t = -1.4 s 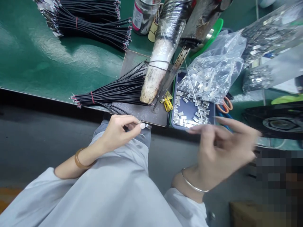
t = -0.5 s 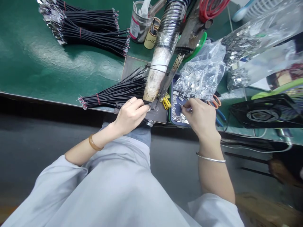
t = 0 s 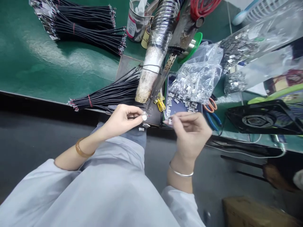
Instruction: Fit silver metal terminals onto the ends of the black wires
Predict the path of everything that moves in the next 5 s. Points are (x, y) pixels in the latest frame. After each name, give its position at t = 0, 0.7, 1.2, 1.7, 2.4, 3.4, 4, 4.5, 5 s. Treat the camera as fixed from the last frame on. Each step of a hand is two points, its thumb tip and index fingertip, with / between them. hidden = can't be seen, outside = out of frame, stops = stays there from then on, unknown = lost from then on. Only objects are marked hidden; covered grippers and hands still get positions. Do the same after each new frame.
silver metal terminal: (170, 120) (156, 115) (154, 115) (150, 118) (151, 115) (150, 111) stops
left hand: (146, 117)/(146, 122) (146, 120)/(144, 123) (148, 117)/(146, 118) (144, 123)/(144, 126) (147, 117)/(144, 119) (147, 114)/(147, 118) (146, 113)/(146, 118) (147, 112)/(148, 115) (146, 112)/(148, 116)
right hand: (171, 115)/(176, 121) (157, 117)/(157, 120) (155, 119)/(155, 121) (154, 118)/(155, 122) (155, 119)/(154, 122) (149, 120)/(148, 123) (149, 119)/(149, 121) (150, 115)/(149, 117) (150, 114)/(150, 118)

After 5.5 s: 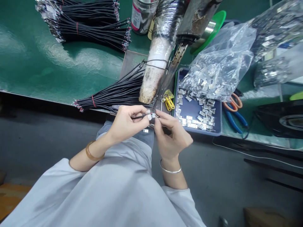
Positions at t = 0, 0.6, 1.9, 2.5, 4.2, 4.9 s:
black wire: (137, 117) (136, 115) (134, 120) (136, 123) (134, 128) hidden
silver metal terminal: (153, 115) (154, 114) (153, 121) (155, 124) (151, 126) hidden
left hand: (151, 119)/(151, 122) (152, 117)/(152, 121) (149, 122)/(146, 131) (147, 126)/(148, 130) (145, 129)/(145, 132) (142, 123)/(143, 125)
right hand: (155, 118)/(154, 122) (155, 117)/(153, 119) (159, 119)/(158, 122) (171, 124)/(171, 128) unknown

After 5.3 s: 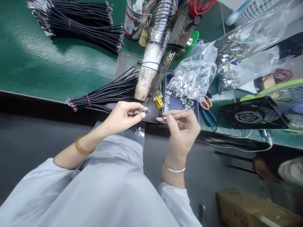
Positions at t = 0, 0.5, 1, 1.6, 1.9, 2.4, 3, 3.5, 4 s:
silver metal terminal: (164, 118) (149, 116) (148, 116) (149, 111) (151, 108) (148, 108) (149, 110) (148, 109) (149, 107)
left hand: (145, 115)/(147, 116) (147, 120)/(143, 124) (146, 115)/(143, 118) (146, 114)/(147, 118) (145, 111)/(146, 115) (146, 108)/(145, 112) (145, 112)/(144, 116) (146, 112)/(145, 115) (147, 110)/(146, 113)
right hand: (167, 112)/(171, 119) (154, 115)/(153, 118) (150, 119)/(150, 120) (152, 116)/(153, 117) (149, 115)/(147, 118) (148, 114)/(146, 117) (150, 113)/(149, 114) stops

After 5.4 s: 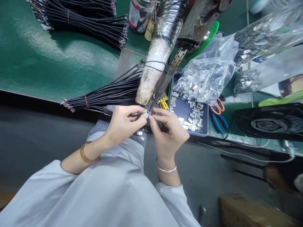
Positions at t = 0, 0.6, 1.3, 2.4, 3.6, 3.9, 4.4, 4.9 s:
black wire: (134, 115) (136, 122) (130, 120) (133, 119) (134, 113) (134, 112) (135, 115) (127, 134)
silver metal terminal: (151, 113) (152, 121) (151, 119) (153, 120) (151, 113) (151, 111) (151, 113) hidden
left hand: (144, 116)/(147, 120) (146, 122)/(148, 127) (143, 121)/(143, 128) (147, 121)/(147, 125) (145, 115)/(146, 119) (146, 113)/(146, 118) (146, 115)/(147, 121) (138, 134)/(135, 140)
right hand: (150, 116)/(150, 119) (156, 117)/(157, 121) (153, 126)/(153, 123) (160, 122)/(158, 117) (151, 116)/(150, 118) (150, 114)/(150, 117) (151, 118)/(152, 121) unknown

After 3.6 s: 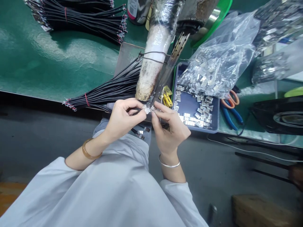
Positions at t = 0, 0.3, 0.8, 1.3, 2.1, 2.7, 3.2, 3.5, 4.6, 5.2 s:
black wire: (134, 110) (134, 109) (135, 112) (128, 131) hidden hidden hidden hidden hidden hidden
black wire: hidden hidden hidden hidden (130, 111) (134, 116) (136, 119) (135, 119) (132, 116) (133, 112)
silver metal terminal: hidden hidden hidden hidden hidden (156, 114) (149, 113) (149, 115) (155, 113) (150, 111)
left hand: (146, 111)/(146, 116) (146, 109)/(147, 114) (146, 112)/(148, 118) (139, 132)/(136, 138) (141, 116)/(147, 116) (149, 119)/(149, 123) (147, 119)/(148, 123) (147, 120)/(148, 122) (146, 119)/(143, 122) (148, 113)/(147, 117)

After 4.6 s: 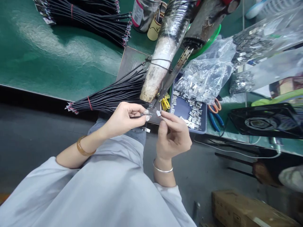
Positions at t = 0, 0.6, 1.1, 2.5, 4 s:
black wire: (136, 115) (137, 112) (138, 109) (138, 113) (135, 114)
silver metal terminal: (159, 113) (153, 111) (154, 110) (153, 112) (154, 114)
left hand: (150, 119)/(146, 121) (151, 113)/(150, 117) (151, 110)/(151, 114) (149, 115)/(152, 119) (150, 115)/(149, 120)
right hand: (161, 120)/(160, 119) (154, 118)/(154, 122) (153, 116)/(151, 120) (154, 117)/(156, 121) (159, 118)/(161, 119)

